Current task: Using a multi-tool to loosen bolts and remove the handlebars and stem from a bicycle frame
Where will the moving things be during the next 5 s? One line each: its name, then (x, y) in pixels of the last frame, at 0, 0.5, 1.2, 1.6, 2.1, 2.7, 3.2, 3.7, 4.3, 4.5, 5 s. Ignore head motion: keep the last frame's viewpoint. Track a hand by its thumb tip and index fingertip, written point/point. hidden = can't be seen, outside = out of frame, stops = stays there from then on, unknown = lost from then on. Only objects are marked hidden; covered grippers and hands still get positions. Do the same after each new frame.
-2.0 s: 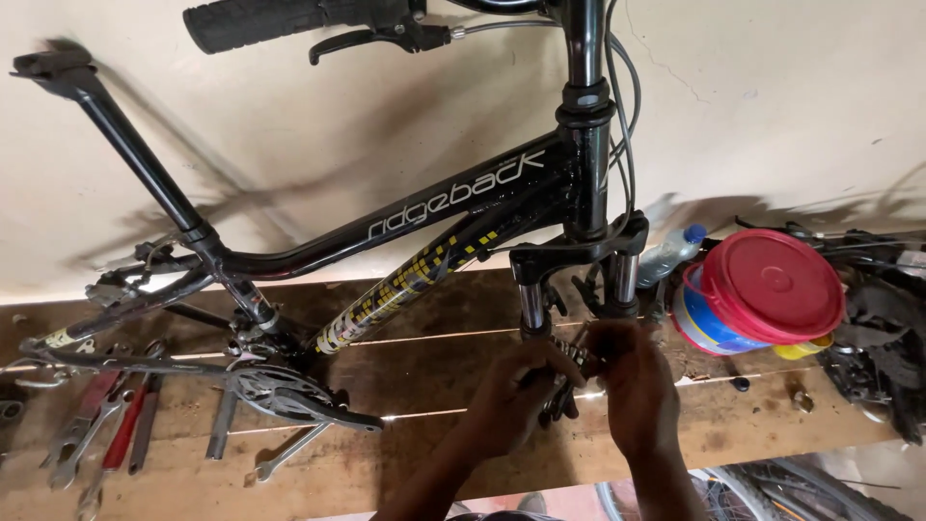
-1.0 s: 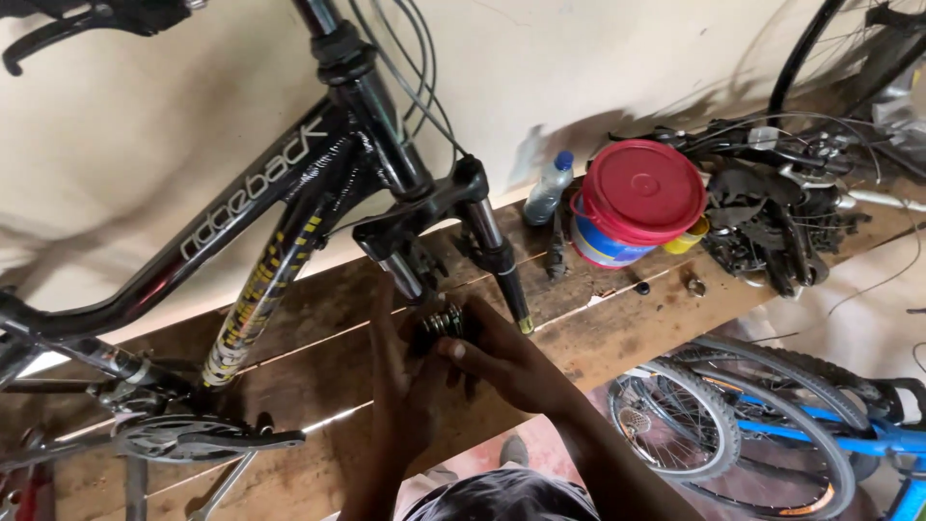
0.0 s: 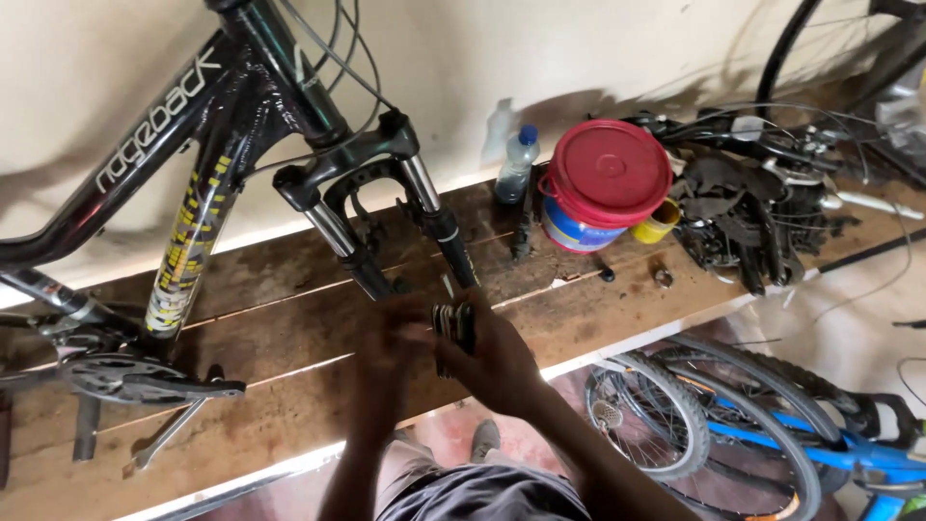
black folding multi-tool: (453, 327) (479, 313) (683, 299) (648, 290) (619, 302) (651, 316) (678, 310) (614, 314) (609, 315) (630, 310) (624, 315)
black crank arm with chainrings: (764, 217) (764, 217) (764, 217) (779, 216) (775, 215) (766, 222) (765, 219) (772, 195) (742, 207) stops
left hand: (426, 335)/(419, 304) (515, 330)/(497, 319) (711, 316)/(697, 306) (675, 306)/(661, 293) (645, 318)/(630, 302) (674, 335)/(665, 322) (707, 332)/(692, 321) (642, 328)/(626, 318) (636, 330)/(623, 320) (656, 327)/(644, 314) (650, 331)/(634, 320)
right hand: (424, 336)/(452, 318) (574, 314)/(569, 294) (803, 259)/(798, 278) (814, 259)/(815, 267) (817, 246)/(814, 258) (807, 257)/(810, 256) (770, 271)/(789, 283) (836, 160)/(840, 202) (811, 220)/(877, 221) (796, 235)/(825, 251) (809, 229)/(832, 260)

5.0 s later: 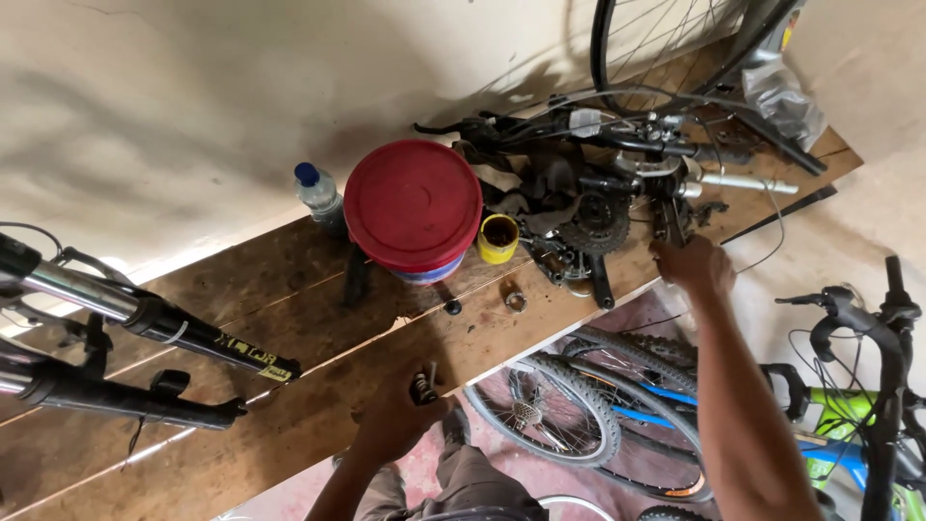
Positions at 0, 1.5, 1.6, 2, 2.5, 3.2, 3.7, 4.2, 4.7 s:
black folding multi-tool: (422, 388) (605, 237) (560, 273) (354, 367) (304, 359) (268, 349) (128, 295) outside outside
large adjustable wrench: (673, 227) (690, 322) (666, 322) (385, 335) (294, 334) (257, 337) (298, 375) stops
black Ridgeback bicycle frame with fork and handlebars: (109, 340) (109, 340) (109, 340) (109, 340) (109, 340) (109, 340) (109, 340) outside outside
left hand: (449, 405)/(436, 391) (610, 239)/(632, 210) (567, 281)/(581, 249) (373, 366)/(370, 370) (303, 338)/(268, 328) (273, 334)/(286, 345) outside outside unknown
right hand: (652, 239)/(675, 271) (663, 399)/(675, 416) (656, 395)/(655, 403) (438, 416)/(452, 407) (350, 390)/(373, 377) (325, 378)/(317, 335) (92, 311)/(104, 258) outside outside

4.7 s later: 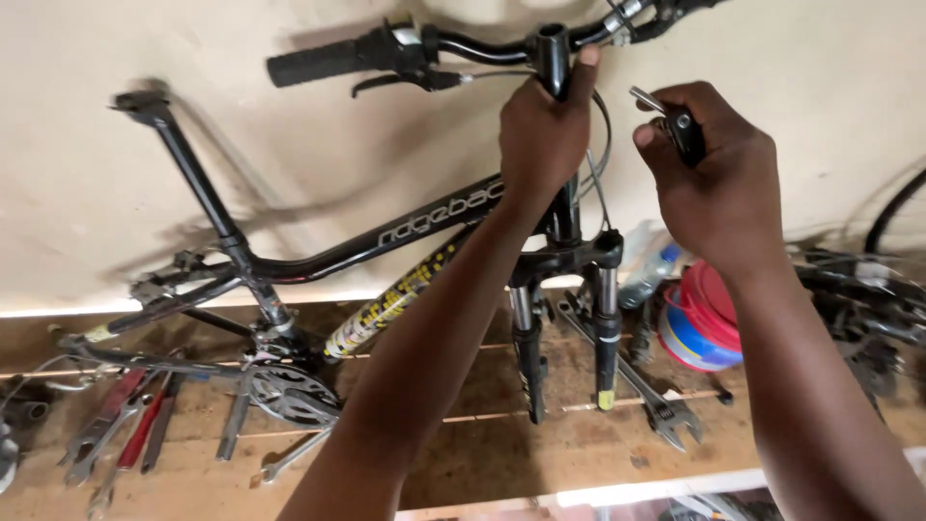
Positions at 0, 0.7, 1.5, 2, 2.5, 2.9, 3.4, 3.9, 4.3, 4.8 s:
black folding multi-tool: (683, 135) outside (923, 448) outside (714, 353) (710, 408) (704, 415) (720, 438) (657, 479) (654, 504)
black Ridgeback bicycle frame with fork and handlebars: (446, 221) (456, 354) (444, 408) (450, 415) (449, 287) (438, 224) (438, 207) (442, 200) stops
left hand: (594, 53)/(579, 121) (820, 305)/(697, 287) (735, 404)/(685, 344) outside/(702, 386) (672, 158)/(610, 178) (594, 75)/(558, 87) (572, 79)/(553, 89) (701, 446)/(696, 350) (657, 520)/(645, 428) outside/(640, 492)
right hand: (644, 128)/(651, 113) (859, 372)/(870, 314) (790, 473)/(757, 371) (746, 502)/(805, 424) (727, 381)/(718, 333) (755, 387)/(703, 370) (767, 380)/(702, 357) (801, 399)/(705, 352) (746, 471)/(665, 402) (714, 498)/(670, 455)

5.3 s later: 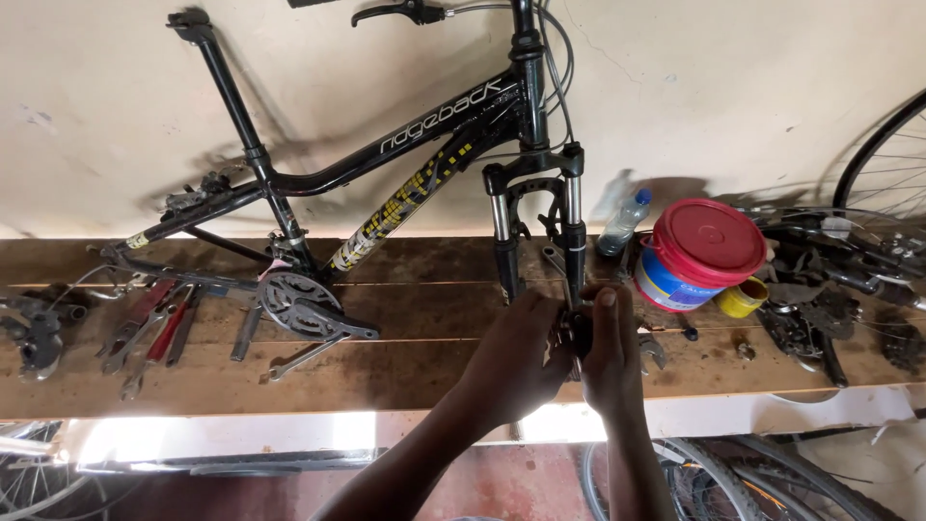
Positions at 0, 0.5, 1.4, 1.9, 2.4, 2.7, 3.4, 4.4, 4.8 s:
black folding multi-tool: (573, 333) (563, 341) (555, 357) (528, 390) (540, 390) (527, 385) (525, 380) (494, 359) (511, 366)
left hand: (562, 348)/(567, 320) (559, 343)/(566, 321) (547, 377)/(555, 324) (505, 326)/(502, 312) (528, 345)/(527, 344) (523, 346)/(522, 344) (508, 340)/(509, 338) (465, 306)/(507, 331) (487, 312)/(526, 350)
right hand: (612, 292)/(581, 296) (607, 293)/(578, 305) (580, 298)/(548, 310) (541, 327)/(512, 332) (550, 336)/(525, 320) (523, 348)/(523, 343) (525, 371)/(513, 349) (508, 390)/(516, 368) (514, 391)/(507, 392)

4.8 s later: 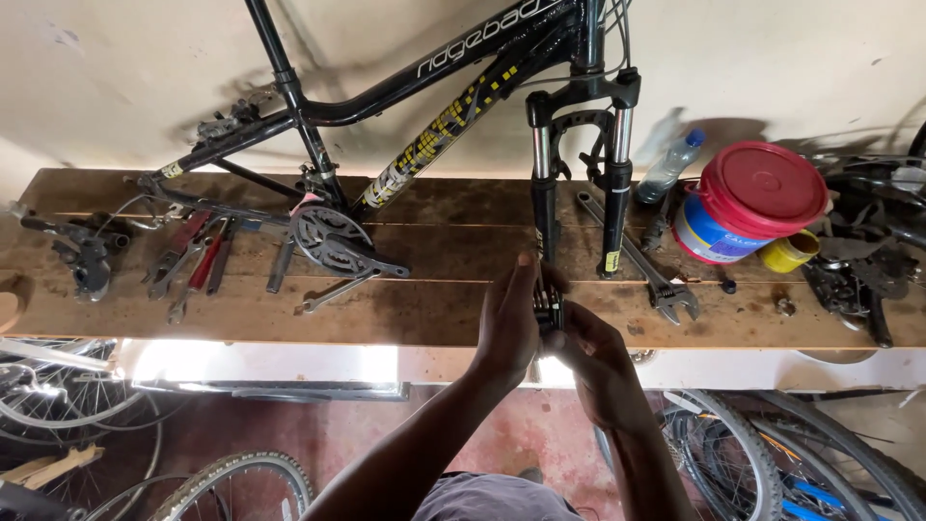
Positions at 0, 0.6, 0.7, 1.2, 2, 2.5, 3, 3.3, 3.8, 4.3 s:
black folding multi-tool: (547, 308) (532, 293) (533, 289) (525, 280) (545, 255) (549, 248) (553, 247) (552, 252) (544, 254) (542, 270)
left hand: (525, 252)/(564, 293) (496, 228)/(542, 257) (497, 223)/(537, 249) (492, 210)/(525, 248) (551, 234)/(555, 230) (550, 233)/(555, 219) (579, 270)/(565, 234) (587, 290)/(566, 235) (576, 269)/(570, 241) (543, 271)/(543, 242)
right hand: (548, 333)/(541, 334) (552, 317)/(560, 296) (544, 310)/(551, 294) (532, 310)/(550, 315) (573, 281)/(582, 276) (583, 288)/(595, 285) (595, 287)/(605, 280) (592, 287)/(595, 282) (572, 294)/(580, 300) (566, 311)/(570, 307)

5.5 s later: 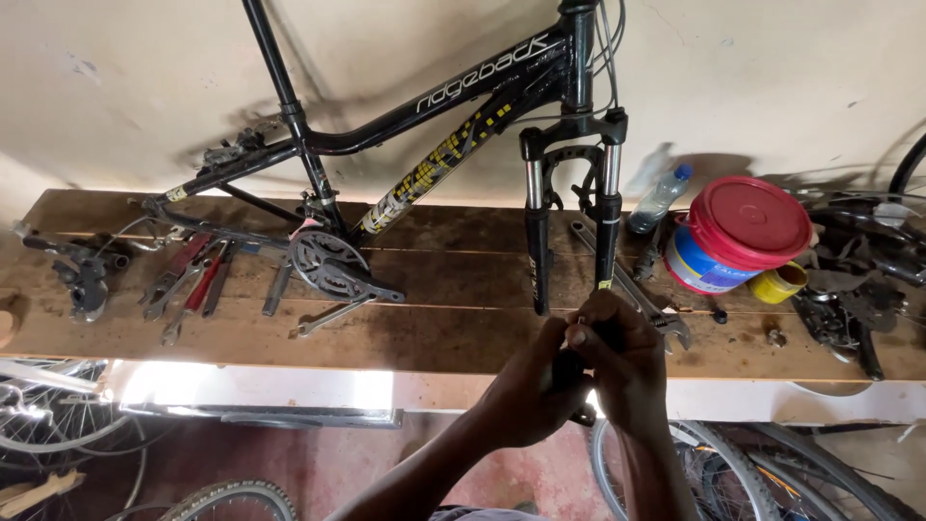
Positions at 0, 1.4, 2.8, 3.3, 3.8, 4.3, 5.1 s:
black folding multi-tool: (570, 368) (562, 301) outside outside outside outside outside
black Ridgeback bicycle frame with fork and handlebars: (483, 84) (483, 84) (454, 100) (460, 107) (462, 131) (462, 126) (468, 133)
left hand: (585, 379)/(585, 340) (591, 301)/(589, 289) outside outside outside/(619, 18) outside/(629, 7) outside/(633, 22)
right hand: (573, 331)/(586, 331) (583, 320)/(576, 297) outside outside outside outside outside

